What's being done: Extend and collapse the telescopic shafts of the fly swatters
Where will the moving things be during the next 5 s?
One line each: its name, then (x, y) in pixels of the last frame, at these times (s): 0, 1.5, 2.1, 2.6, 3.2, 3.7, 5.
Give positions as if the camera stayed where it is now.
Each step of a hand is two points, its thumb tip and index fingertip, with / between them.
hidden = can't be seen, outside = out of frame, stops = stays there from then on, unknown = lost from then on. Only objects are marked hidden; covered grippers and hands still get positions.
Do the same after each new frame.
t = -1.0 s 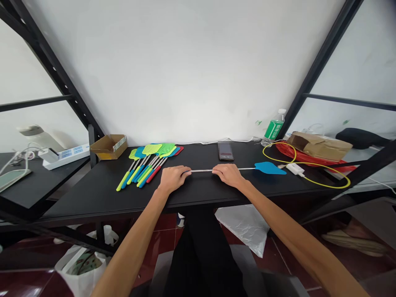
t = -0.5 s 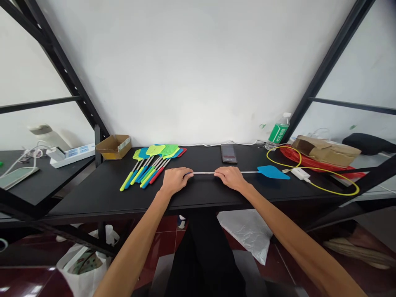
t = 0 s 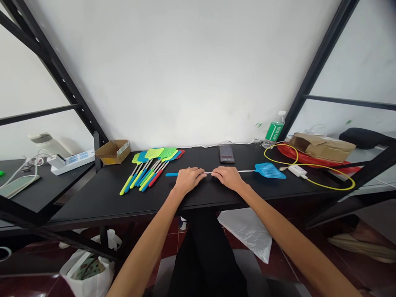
blue telescopic fly swatter: (226, 172) (218, 173) (214, 169) (218, 173) stops
left hand: (205, 175)/(202, 173) (200, 177)/(199, 172) (186, 171)/(183, 176) (187, 173)/(184, 177) (189, 173)/(186, 177) (189, 174)/(187, 176) (192, 176)/(189, 179)

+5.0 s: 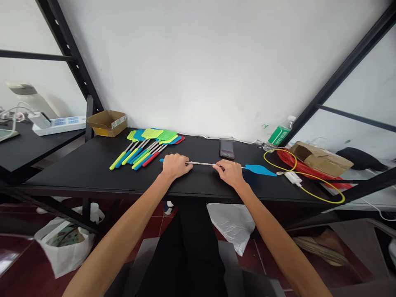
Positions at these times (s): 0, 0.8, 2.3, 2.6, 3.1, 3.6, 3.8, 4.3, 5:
blue telescopic fly swatter: (218, 166) (221, 166) (221, 167) (221, 167) (221, 168) (218, 166) (210, 162) stops
left hand: (189, 163)/(185, 166) (197, 165)/(195, 165) (201, 166)/(197, 166) (202, 167)/(198, 166) (203, 168)/(199, 167) (198, 165)/(194, 165) (192, 160)/(189, 162) (192, 159)/(189, 159) (195, 159)/(190, 163)

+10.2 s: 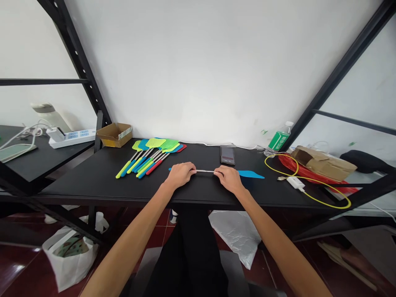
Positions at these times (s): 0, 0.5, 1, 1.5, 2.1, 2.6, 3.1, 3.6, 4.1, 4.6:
blue telescopic fly swatter: (217, 172) (216, 172) (217, 172) (217, 171) (218, 174) (215, 170) (208, 166) (208, 167) (209, 170) (209, 171)
right hand: (216, 171)/(214, 173) (215, 171)/(214, 174) (216, 171)/(214, 174) (216, 171)/(215, 174) (213, 173)/(211, 175) (214, 171)/(211, 168) (223, 165)/(219, 163) (219, 168)/(218, 170) (218, 170)/(218, 172) (218, 170)/(217, 173)

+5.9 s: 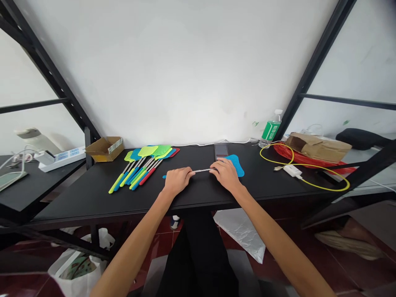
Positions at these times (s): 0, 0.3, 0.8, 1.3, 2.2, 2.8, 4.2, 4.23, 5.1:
blue telescopic fly swatter: (205, 170) (202, 167) (198, 164) (197, 167) (200, 169) (200, 170) (198, 172) stops
right hand: (211, 169)/(210, 169) (217, 163)/(216, 155) (225, 158)/(234, 148) (226, 157)/(228, 160) (226, 164)/(226, 165) (226, 165)/(224, 165) (218, 168)/(218, 168) stops

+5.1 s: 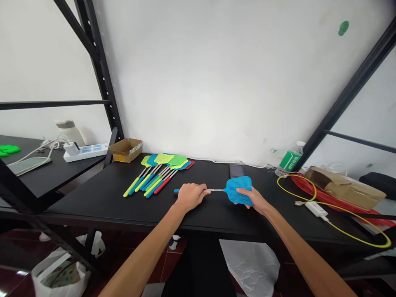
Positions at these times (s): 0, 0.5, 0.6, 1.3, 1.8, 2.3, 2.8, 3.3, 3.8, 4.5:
blue telescopic fly swatter: (215, 190) (214, 191) (214, 191) (212, 192) (214, 191) (226, 182) (237, 181) (263, 185) (260, 188) (259, 187)
red telescopic fly swatter: (174, 174) (174, 174) (174, 174) (174, 174) (174, 174) (174, 174) (174, 174) (174, 174) (174, 174) (182, 177)
left hand: (209, 190)/(204, 192) (210, 191)/(204, 193) (210, 191)/(204, 193) (211, 192)/(205, 193) (212, 191)/(206, 192) (203, 186)/(201, 186) (240, 205)/(231, 203) (188, 186)/(187, 184) (167, 183)/(164, 184) (173, 185)/(170, 185)
right hand: (236, 188)/(235, 193) (233, 189)/(232, 192) (233, 189)/(231, 193) (230, 189)/(226, 192) (232, 188)/(231, 193) (253, 179)/(253, 184) (235, 187)/(234, 181) (266, 191)/(262, 188) (262, 192)/(262, 190) (264, 194)/(261, 191)

